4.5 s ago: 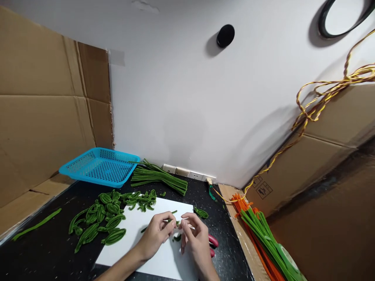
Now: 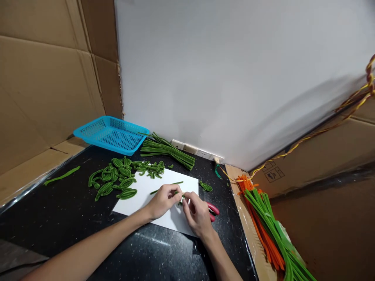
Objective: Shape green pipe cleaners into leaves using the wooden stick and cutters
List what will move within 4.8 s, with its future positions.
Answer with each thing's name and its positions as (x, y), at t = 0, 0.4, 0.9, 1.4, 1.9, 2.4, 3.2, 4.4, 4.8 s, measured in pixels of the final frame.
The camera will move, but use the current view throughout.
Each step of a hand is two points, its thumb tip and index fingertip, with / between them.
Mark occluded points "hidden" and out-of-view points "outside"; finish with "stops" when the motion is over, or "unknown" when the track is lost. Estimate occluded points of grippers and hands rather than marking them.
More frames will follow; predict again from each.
short green pipe cleaner piece: (180, 195) (180, 193) (183, 197) (181, 202) (183, 195) (183, 195) (181, 185) (187, 194) (188, 195)
red-handled cutters: (212, 211) (212, 211) (212, 211) (212, 211) (212, 211) (212, 211) (202, 201) (206, 206) (204, 204)
left hand: (185, 194)/(181, 202) (188, 196)/(180, 200) (189, 196)/(180, 202) (188, 195)/(178, 202) (189, 197)/(181, 202) (189, 196)/(185, 202) (184, 188)/(184, 188) (187, 195)/(189, 196) (187, 194)/(185, 202)
right hand: (184, 201)/(181, 201) (186, 200)/(182, 202) (187, 201)/(184, 208) (186, 201)/(181, 205) (186, 199)/(182, 204) (187, 199)/(185, 204) (195, 205)/(197, 199) (199, 188)/(199, 189) (193, 193)/(194, 190)

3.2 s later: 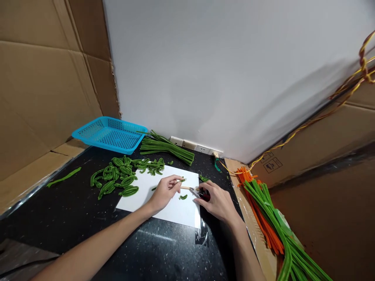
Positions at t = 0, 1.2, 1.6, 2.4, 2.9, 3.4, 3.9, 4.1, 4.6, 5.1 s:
short green pipe cleaner piece: (181, 180) (187, 188) (188, 189) (185, 185) (187, 188) (188, 186) (189, 187) (200, 192) (211, 139) (216, 129)
red-handled cutters: (202, 194) (206, 199) (204, 197) (204, 204) (197, 196) (198, 195) (203, 196) (209, 193) (231, 135) (241, 126)
left hand: (184, 183)/(184, 183) (188, 189)/(189, 191) (188, 188)/(186, 197) (185, 186)/(186, 188) (187, 187)/(185, 192) (185, 189)/(185, 189) (187, 188)/(187, 192) (199, 191)/(197, 199) (212, 134)/(215, 145) (214, 123)/(219, 132)
right hand: (196, 199)/(198, 193) (199, 182)/(200, 183) (193, 187)/(194, 184) (198, 183)/(195, 186) (188, 194)/(188, 192) (193, 197)/(193, 196) (203, 188)/(199, 182) (211, 183)/(205, 172) (222, 133)/(214, 122) (243, 119)/(233, 121)

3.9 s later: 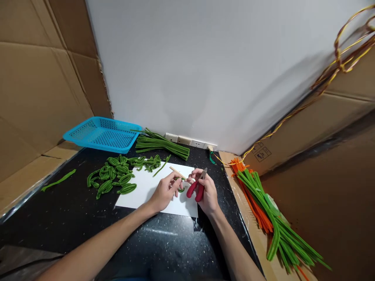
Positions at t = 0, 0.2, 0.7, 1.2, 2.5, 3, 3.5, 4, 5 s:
short green pipe cleaner piece: (185, 180) (195, 183) (201, 131) (205, 121) (191, 119) (195, 117) (201, 115) (200, 114) (204, 118)
red-handled cutters: (198, 187) (203, 183) (216, 128) (227, 118) (209, 126) (215, 124) (204, 127) (206, 129) (210, 129)
left hand: (183, 180)/(184, 184) (194, 181)/(192, 189) (201, 126)/(205, 137) (203, 116)/(208, 124) (191, 114)/(195, 126) (192, 114)/(197, 119) (196, 119)/(202, 117) (193, 119)/(201, 116) (195, 128)/(206, 123)
right hand: (198, 179)/(194, 174) (205, 173)/(199, 163) (210, 125)/(203, 115) (229, 111)/(220, 113) (204, 117)/(197, 117) (207, 120)/(199, 116) (192, 121)/(187, 118) (200, 124)/(193, 121) (214, 128)/(204, 119)

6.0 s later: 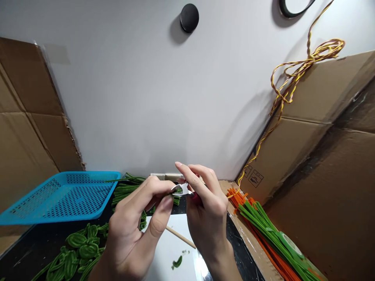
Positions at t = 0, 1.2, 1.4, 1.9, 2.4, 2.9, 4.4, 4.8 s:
short green pipe cleaner piece: (178, 189) (181, 194) (181, 198) (175, 202) (176, 203) (174, 209) (178, 194) (179, 192)
red-handled cutters: (190, 192) (192, 197) (193, 200) (188, 202) (188, 202) (185, 204) (193, 200) (190, 196)
left hand: (167, 198)/(186, 191) (166, 201)/(184, 192) (165, 200)/(181, 198) (166, 199)/(175, 207) (167, 201)/(175, 214) (172, 199)/(171, 223) (178, 186)/(161, 225) (179, 186)/(174, 215)
right hand: (195, 186)/(176, 165) (186, 181)/(180, 188) (184, 181)/(184, 197) (182, 183)/(182, 200) (184, 183)/(177, 192) (180, 183)/(175, 194) (185, 182)/(185, 201) (182, 183)/(185, 203)

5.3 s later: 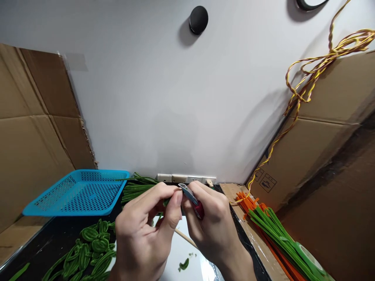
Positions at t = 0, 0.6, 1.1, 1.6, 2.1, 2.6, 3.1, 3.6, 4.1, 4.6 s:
short green pipe cleaner piece: (185, 192) (182, 189) (190, 193) (188, 196) (190, 195) (189, 191) (184, 190) (183, 182) (183, 187) (188, 183)
red-handled cutters: (195, 203) (213, 188) (214, 196) (209, 198) (210, 194) (217, 189) (210, 198) (208, 188) (203, 195) (208, 199)
left hand: (177, 192)/(183, 206) (178, 185)/(179, 207) (186, 194)/(194, 201) (180, 199)/(190, 205) (182, 201)/(192, 207) (186, 194)/(188, 198) (183, 184)/(180, 202) (178, 177)/(176, 191) (182, 184)/(176, 196) (182, 188)/(184, 196)
right hand: (188, 198)/(196, 212) (199, 177)/(196, 187) (193, 188)/(196, 204) (188, 190)/(194, 209) (190, 190)/(197, 208) (197, 183)/(200, 202) (188, 187)/(191, 203) (190, 181)/(192, 198) (186, 188)/(192, 205) (193, 186)/(191, 197)

